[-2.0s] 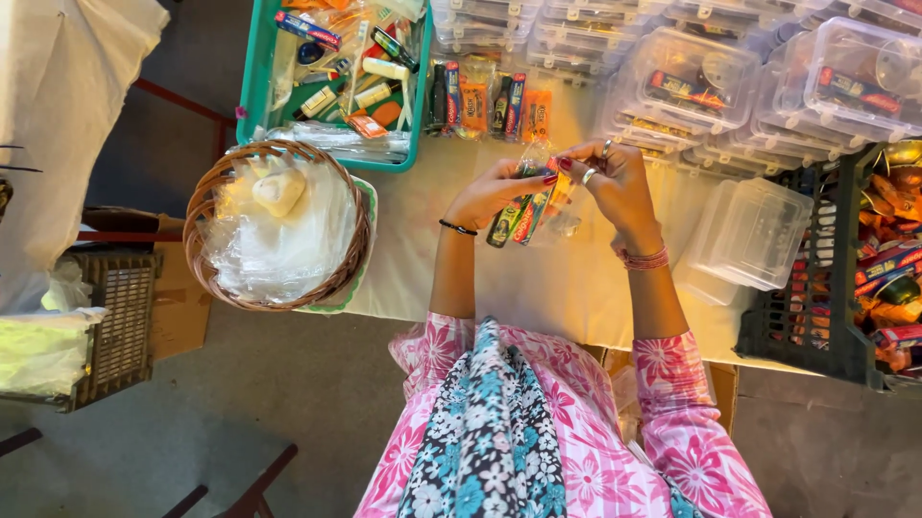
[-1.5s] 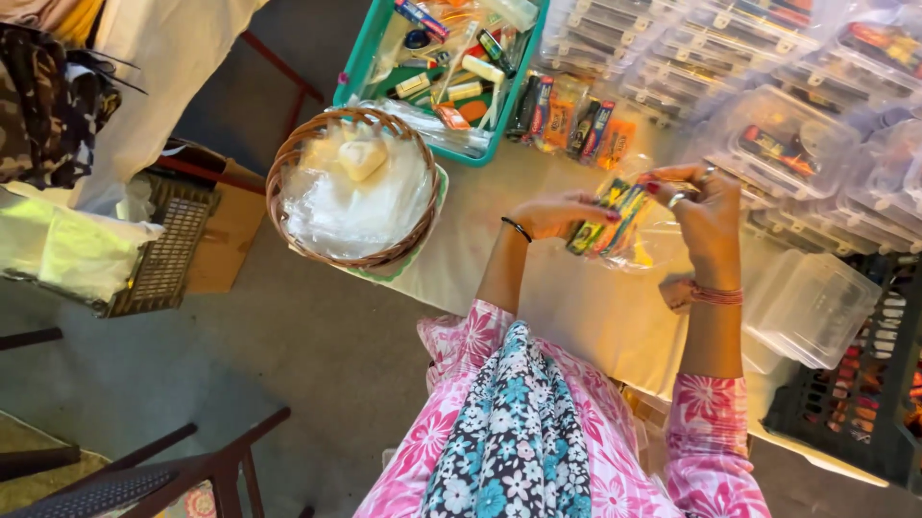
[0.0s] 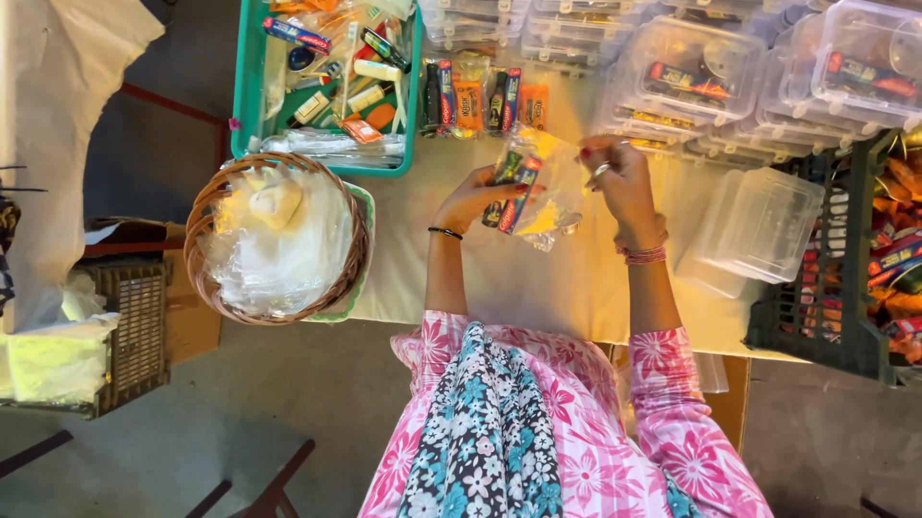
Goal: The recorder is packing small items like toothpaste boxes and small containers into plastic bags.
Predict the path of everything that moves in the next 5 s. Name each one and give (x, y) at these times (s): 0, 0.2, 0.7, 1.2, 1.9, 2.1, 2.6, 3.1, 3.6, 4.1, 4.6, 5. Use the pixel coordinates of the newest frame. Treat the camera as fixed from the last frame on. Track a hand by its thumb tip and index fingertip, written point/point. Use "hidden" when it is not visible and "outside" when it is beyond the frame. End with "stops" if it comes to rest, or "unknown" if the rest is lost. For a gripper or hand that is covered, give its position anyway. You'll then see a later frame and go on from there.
clear plastic bag with toothpaste box and bottle: (530, 190) (526, 184) (539, 199) (543, 204) (540, 215) (535, 215) (532, 204) (535, 197) (536, 205) stops
small round silver container: (566, 223) (566, 223) (633, 169) (588, 193) (562, 236) (554, 239) (544, 229) (549, 219) stops
left hand: (522, 189)/(532, 172) (515, 185)/(523, 175) (530, 203)/(533, 193) (534, 212)/(539, 199) (530, 217)/(542, 205) (529, 214)/(541, 204) (530, 186)/(544, 175) (521, 179)/(536, 168) (512, 185)/(521, 181) (513, 190)/(521, 185) (513, 184)/(519, 178) (519, 189)/(525, 176)
right hand: (585, 158)/(581, 152) (580, 198)/(599, 185) (621, 177)/(644, 156) (597, 189)/(591, 166) (593, 215)/(585, 204) (578, 215)/(578, 207) (582, 213)/(576, 207) (571, 203)/(569, 195) (576, 208)/(573, 196) (582, 211)/(580, 216) (592, 209)/(587, 198) (569, 215)/(574, 201)

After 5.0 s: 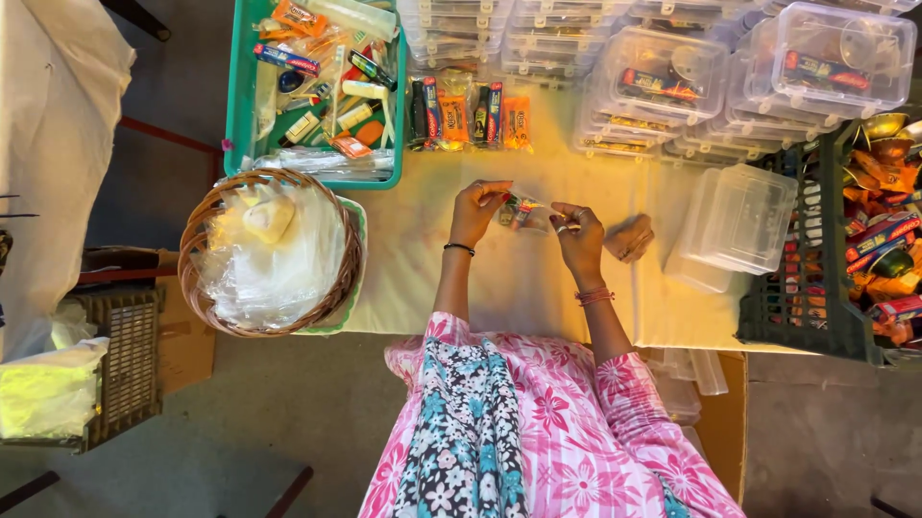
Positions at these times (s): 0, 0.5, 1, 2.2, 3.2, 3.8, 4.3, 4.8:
clear plastic bag with toothpaste box and bottle: (526, 213) (523, 238) (511, 253) (510, 122) (502, 93) stops
small round silver container: (537, 222) (538, 255) (523, 271) (524, 132) (516, 100) stops
left hand: (503, 195)/(508, 182) (492, 202)/(499, 200) (491, 210)/(488, 211) (431, 227)/(445, 229) (422, 209)/(425, 204) (324, 205)/(298, 190) (446, 195)/(441, 174) (478, 243)/(488, 246)
right hand: (552, 218)/(556, 203) (554, 223)/(547, 217) (537, 230)/(533, 228) (525, 82)/(523, 84) (538, 247)/(548, 221) (646, 220)/(663, 204) (828, 228)/(916, 234) (827, 231)/(863, 209)

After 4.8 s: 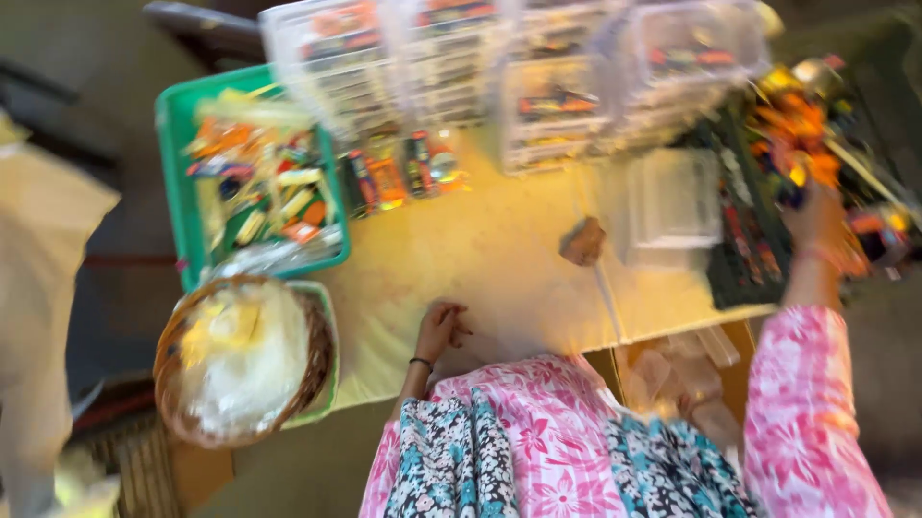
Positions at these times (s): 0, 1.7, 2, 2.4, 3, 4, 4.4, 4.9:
small round silver container: hidden (798, 166) (544, 259) (499, 295) (475, 268) (483, 302) (498, 295) (501, 296)
red and blue toothpaste box: hidden hidden (527, 219) (445, 275) (436, 279) (451, 278) (478, 267) (478, 267)
left hand: (451, 307)/(461, 307) (461, 303)/(469, 301) (470, 291)/(478, 299) (468, 276)/(472, 275) (447, 281)/(452, 275) (442, 288)/(452, 280) (385, 262)/(381, 259) (308, 189)/(295, 169)
right hand: (778, 201)/(804, 172) (784, 160)/(783, 149) (539, 246)/(538, 245) (493, 303)/(487, 288) (487, 276)/(480, 249) (471, 299)/(467, 300) (488, 286)/(487, 295) (487, 287)/(486, 293)

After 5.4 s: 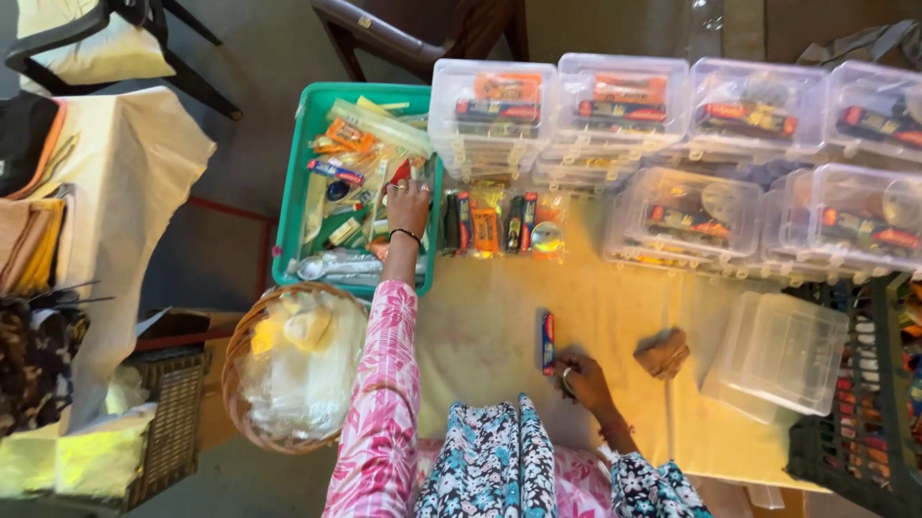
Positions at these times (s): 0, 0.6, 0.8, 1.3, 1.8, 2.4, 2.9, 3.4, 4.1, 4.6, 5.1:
small round silver container: (566, 377) (571, 375) (570, 378) (586, 368) (555, 356) (610, 365) (558, 363) (542, 350) hidden hidden (533, 366)
red and blue toothpaste box: (547, 342) (547, 342) (547, 342) (547, 342) (547, 342) (543, 338) (470, 355) (466, 374) stops
small dark green bottle: (466, 264) (525, 340) (547, 346) (545, 354) (535, 351) (521, 346) (450, 385) stops
crumpled brown cloth: (661, 353) (661, 353) (661, 353) (661, 353) (661, 353) (661, 353) (661, 353) (660, 359) (536, 370) (549, 382) (541, 384)
left hand: (421, 197)/(421, 191) (537, 325)/(521, 327) (547, 342)/(534, 328) (538, 355)/(533, 344) (561, 380)/(555, 337) (546, 371)/(553, 343) (527, 380)/(501, 335) (555, 353)/(549, 335) (531, 360)/(544, 353) (551, 363)/(546, 345) (531, 348)/(546, 350)
right hand: (557, 365)/(551, 368) (565, 364)/(558, 367) (568, 366)/(562, 361) (583, 366)/(582, 356) (566, 367)/(570, 345) (607, 377)/(621, 353) (562, 375)/(568, 352) (634, 371)/(660, 354) (554, 381)/(554, 361) (551, 397)/(541, 369) (546, 400)/(540, 373)

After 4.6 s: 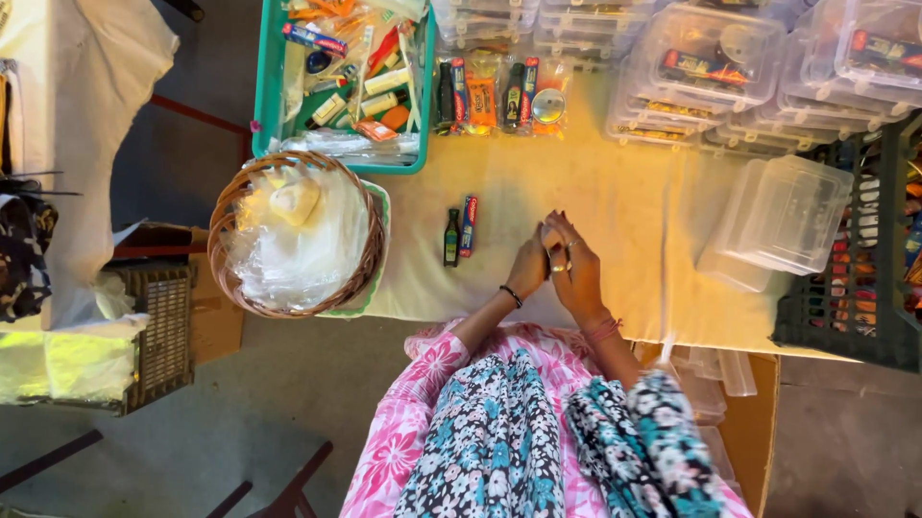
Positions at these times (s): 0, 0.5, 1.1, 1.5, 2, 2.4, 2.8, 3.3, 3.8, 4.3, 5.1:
small round silver container: hidden (534, 234) (554, 234) (567, 234) (556, 215) (557, 223) (555, 228) (555, 250) (518, 229) (527, 232) (546, 233)
crumpled brown cloth: (553, 235) (544, 238) (553, 233) (578, 224) (569, 221) (566, 226) (565, 230) (556, 232) (540, 228) (516, 240) (555, 220)
left hand: (550, 241)/(545, 227) (532, 222)/(547, 226) (560, 242)/(561, 240) (555, 216)/(568, 242) (548, 206)/(554, 213) (544, 209)/(557, 220) (545, 216)/(553, 229) (543, 235)/(544, 256) (503, 219)/(528, 227) (515, 246)/(525, 230) (544, 224)/(559, 218)
right hand: (553, 252)/(545, 224) (549, 256)/(543, 229) (552, 242)/(545, 233) (579, 232)/(577, 223) (579, 234)/(575, 225) (572, 250)/(569, 236) (571, 251)/(569, 238) (567, 244)/(563, 231) (537, 253)/(532, 243) (509, 276)/(507, 266) (559, 241)/(560, 231)

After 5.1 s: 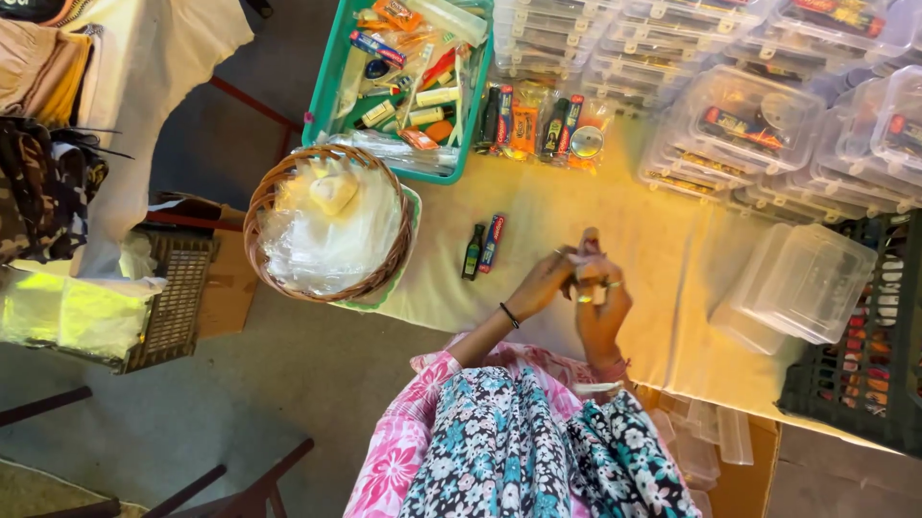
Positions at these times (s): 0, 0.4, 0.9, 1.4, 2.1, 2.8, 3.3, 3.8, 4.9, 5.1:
crumpled brown cloth: (589, 252) (591, 250) (602, 261) (597, 277) (606, 278) (573, 262) (574, 269) (580, 260) (601, 269) (592, 267)
left hand: (571, 257)/(586, 253) (572, 251)/(585, 235) (580, 270)/(585, 243) (578, 275)/(578, 257) (579, 273)/(579, 254) (565, 252)/(578, 272) (567, 252)/(568, 275) (575, 263)/(573, 257) (589, 285)/(586, 251) (589, 285)/(585, 254)
right hand: (589, 273)/(591, 263) (590, 264)/(596, 248) (599, 263)/(606, 253) (593, 276)/(601, 263) (598, 280)/(610, 265) (572, 285)/(580, 270) (574, 282)/(582, 266) (581, 278)/(585, 265) (604, 273)/(609, 253) (594, 278)/(597, 258)

